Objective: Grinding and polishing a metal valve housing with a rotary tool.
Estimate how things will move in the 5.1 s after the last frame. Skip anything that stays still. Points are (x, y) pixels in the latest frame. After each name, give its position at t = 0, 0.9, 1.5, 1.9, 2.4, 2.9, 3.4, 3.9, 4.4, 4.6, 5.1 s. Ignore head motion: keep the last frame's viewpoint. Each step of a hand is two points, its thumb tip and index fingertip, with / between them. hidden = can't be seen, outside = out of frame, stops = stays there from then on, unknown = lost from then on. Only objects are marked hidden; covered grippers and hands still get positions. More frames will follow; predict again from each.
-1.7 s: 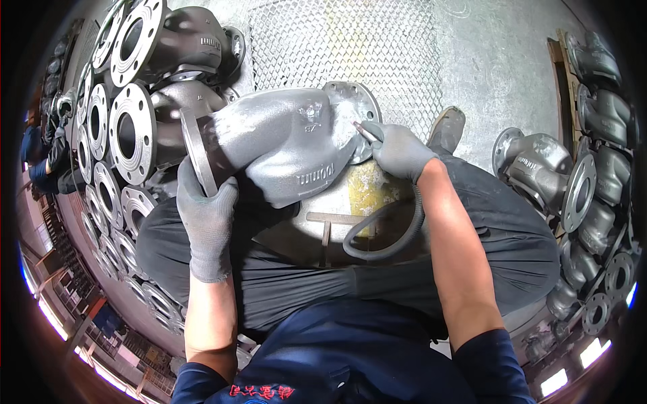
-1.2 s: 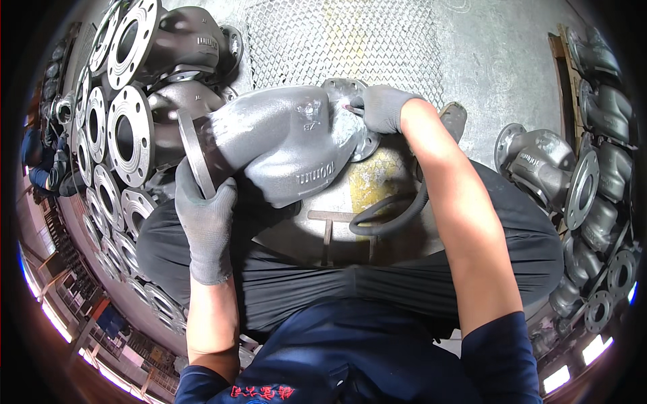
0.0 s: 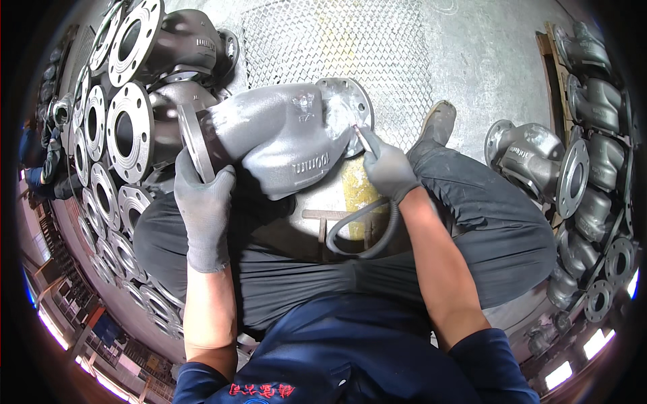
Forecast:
grey cast metal flanged valve housing: (278, 136) (281, 132) (265, 133) (263, 127) (246, 142) (257, 121) (261, 113) (264, 110) (280, 74) (284, 67) (211, 70)
pink-tipped rotary grinder with hose: (367, 144) (366, 124) (358, 132) (332, 111) (331, 111) (397, 133) (380, 132) (378, 131) (405, 113) (407, 107) (438, 104)
left hand: (227, 169)/(208, 148) (228, 165)/(210, 145) (231, 157)/(210, 139) (229, 149)/(210, 139) (239, 143)/(220, 129) (227, 96)/(206, 83) (225, 91)/(195, 82) (225, 86)/(192, 78) (229, 23)/(210, 33) (230, 26)/(198, 28) (307, 22)/(284, 6)
right hand: (369, 155)/(361, 128) (362, 128)/(358, 115) (360, 143)/(348, 122) (335, 129)/(334, 90) (342, 132)/(334, 100) (396, 146)/(395, 122) (380, 138)/(370, 119) (381, 136)/(372, 118) (406, 122)/(408, 100) (408, 121)/(409, 100) (433, 116)/(434, 93)

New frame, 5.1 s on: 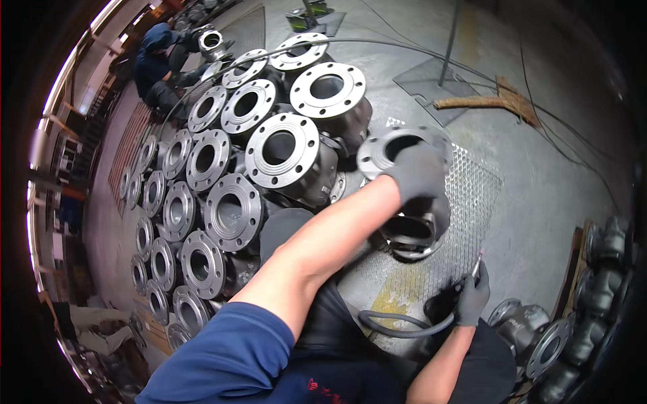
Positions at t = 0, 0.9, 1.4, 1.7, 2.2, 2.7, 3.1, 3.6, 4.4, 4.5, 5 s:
grey cast metal flanged valve housing: (406, 192) (432, 162) (415, 105) (404, 89) (397, 76) (379, 77) (376, 68) stops
pink-tipped rotary grinder with hose: (476, 270) (491, 272) (471, 267) (461, 260) (457, 263) (456, 263) (454, 261) (500, 246) (366, 200) (370, 209) (411, 253)
left hand: (438, 182)/(431, 159) (415, 146)/(429, 147) (407, 105)/(388, 91) (439, 122)/(404, 88) (429, 84)/(402, 62) (396, 68)/(384, 45) (381, 70)/(370, 41) (454, 289)/(468, 234) (358, 236)/(365, 231) (363, 244)/(369, 239) (402, 284)/(405, 276)
right hand: (469, 276)/(477, 261) (482, 277)/(494, 265) (464, 274)/(474, 260) (456, 266)/(466, 252) (452, 270)/(459, 258) (450, 272)/(458, 259) (450, 271)/(460, 257) (488, 255)/(487, 240) (552, 315)/(561, 318) (553, 315)/(557, 318) (529, 315)/(553, 319)

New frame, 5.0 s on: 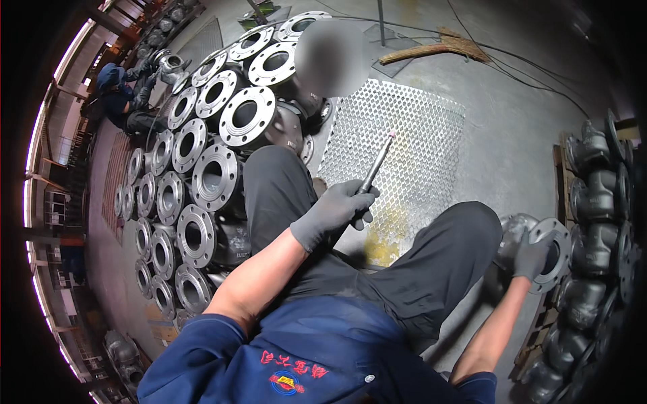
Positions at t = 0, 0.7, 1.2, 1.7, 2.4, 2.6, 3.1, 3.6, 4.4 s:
pink-tipped rotary grinder with hose: (375, 169) (399, 168) (394, 162) (392, 164) (389, 165) (394, 168) (385, 154) (416, 159) (454, 141)
grey cast metal flanged valve housing: (528, 247) (501, 204) (499, 192) (478, 170) (433, 154) (429, 155) (426, 136) (402, 141) (401, 155)
left hand: (374, 197)/(378, 195) (393, 195)/(400, 196) (384, 194)/(393, 192) (380, 199)/(388, 196) (381, 197)/(390, 197) (384, 202)/(394, 201) (388, 184)/(385, 187) (416, 189)/(413, 180) (369, 159)/(371, 163)
right hand: (527, 230)/(555, 231) (503, 217)/(524, 203) (522, 174)/(533, 183) (484, 181)/(511, 170) (429, 180)/(447, 155) (424, 165)/(443, 145) (435, 95)/(434, 100) (420, 161)/(415, 146) (435, 148)/(443, 156)

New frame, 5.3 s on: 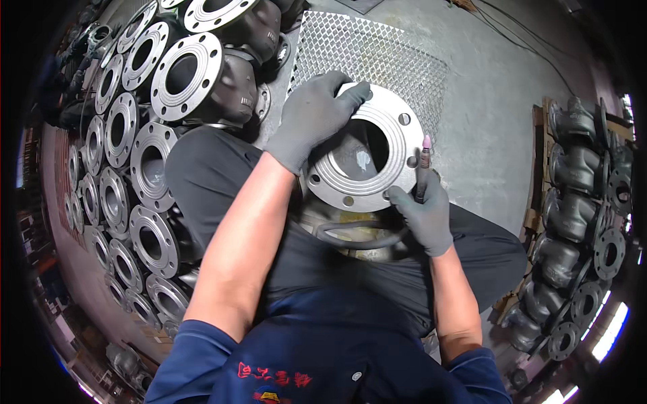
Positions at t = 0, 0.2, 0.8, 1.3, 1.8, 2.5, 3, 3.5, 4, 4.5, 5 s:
pink-tipped rotary grinder with hose: (423, 174) (457, 183) (421, 192) (414, 180) (414, 188) (412, 194) (418, 193) (420, 202) (418, 198) (422, 198) (422, 202)
grey cast metal flanged valve housing: (359, 149) (392, 164) stops
left hand: (367, 92)/(342, 88) (398, 126)/(375, 120) (391, 140)/(368, 139) (388, 137)/(366, 137) (388, 143)/(368, 136) (396, 146)/(374, 140) (396, 151)/(371, 150) (399, 154)/(371, 155) (399, 151)/(373, 152) (401, 156)/(374, 156) (405, 161)/(379, 160)
right hand: (390, 192)/(405, 173) (431, 196)/(437, 184) (435, 224)/(431, 194) (424, 203)/(422, 196) (422, 202)/(422, 200) (428, 220)/(413, 196) (431, 225)/(413, 187) (423, 235)/(427, 219) (417, 239)/(418, 209) (435, 219)/(430, 206) (432, 230)/(426, 211)

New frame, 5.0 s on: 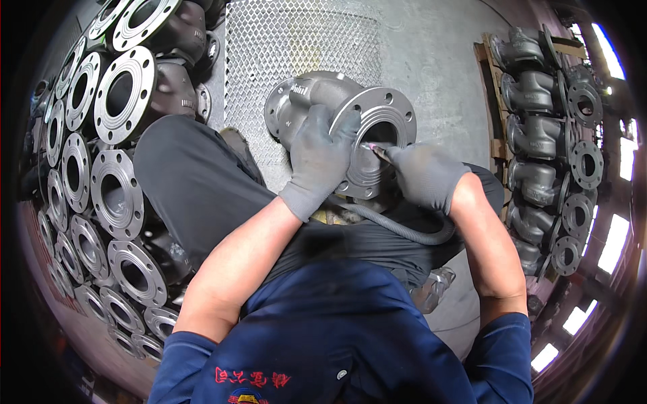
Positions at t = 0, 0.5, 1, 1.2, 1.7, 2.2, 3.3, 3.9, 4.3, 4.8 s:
pink-tipped rotary grinder with hose: (385, 155) (383, 157) (423, 134) (421, 93) (325, 78) (261, 70) (352, 123) (355, 121) (357, 118) (345, 121)
grey cast metal flanged valve housing: (344, 128) (348, 128) (343, 129) (334, 133) (291, 128) (276, 113) (273, 112) (273, 110) (269, 87) (272, 74)
left hand: (358, 117)/(332, 125) (362, 121)/(334, 125) (350, 122)/(336, 117) (336, 116)/(318, 115) (265, 92)/(235, 77) (279, 142)/(236, 112) (239, 158)/(215, 131) (236, 152)/(215, 128) (232, 109)/(216, 108) (234, 74)/(222, 81)
right hand: (403, 178)/(392, 163) (395, 189)/(395, 167) (436, 156)/(429, 144) (419, 115)/(416, 109) (319, 96)/(324, 93) (253, 89)/(270, 81) (358, 130)/(352, 123) (361, 130)/(354, 117) (363, 127)/(357, 113) (351, 130)/(345, 116)

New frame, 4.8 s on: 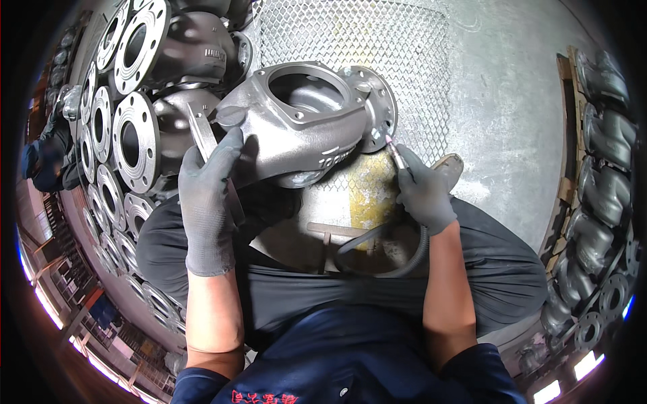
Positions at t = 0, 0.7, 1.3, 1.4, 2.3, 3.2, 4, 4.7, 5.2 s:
pink-tipped rotary grinder with hose: (397, 158) (415, 135) (414, 138) (414, 139) (425, 134) (423, 130) (405, 120) (431, 116) (389, 143)
left hand: (235, 138)/(230, 133) (254, 127)/(247, 121) (250, 124)/(245, 117) (256, 124)/(247, 120) (225, 125)/(228, 117) (218, 132)/(218, 128) (206, 141)/(211, 134) (223, 116)/(225, 110) (239, 89)/(245, 86)
right hand: (403, 172)/(399, 150) (423, 143)/(409, 127) (420, 145)/(408, 131) (423, 143)/(410, 131) (434, 138)/(424, 132) (432, 132)/(421, 129) (416, 122)/(395, 116) (437, 127)/(431, 108) (390, 156)/(383, 131)

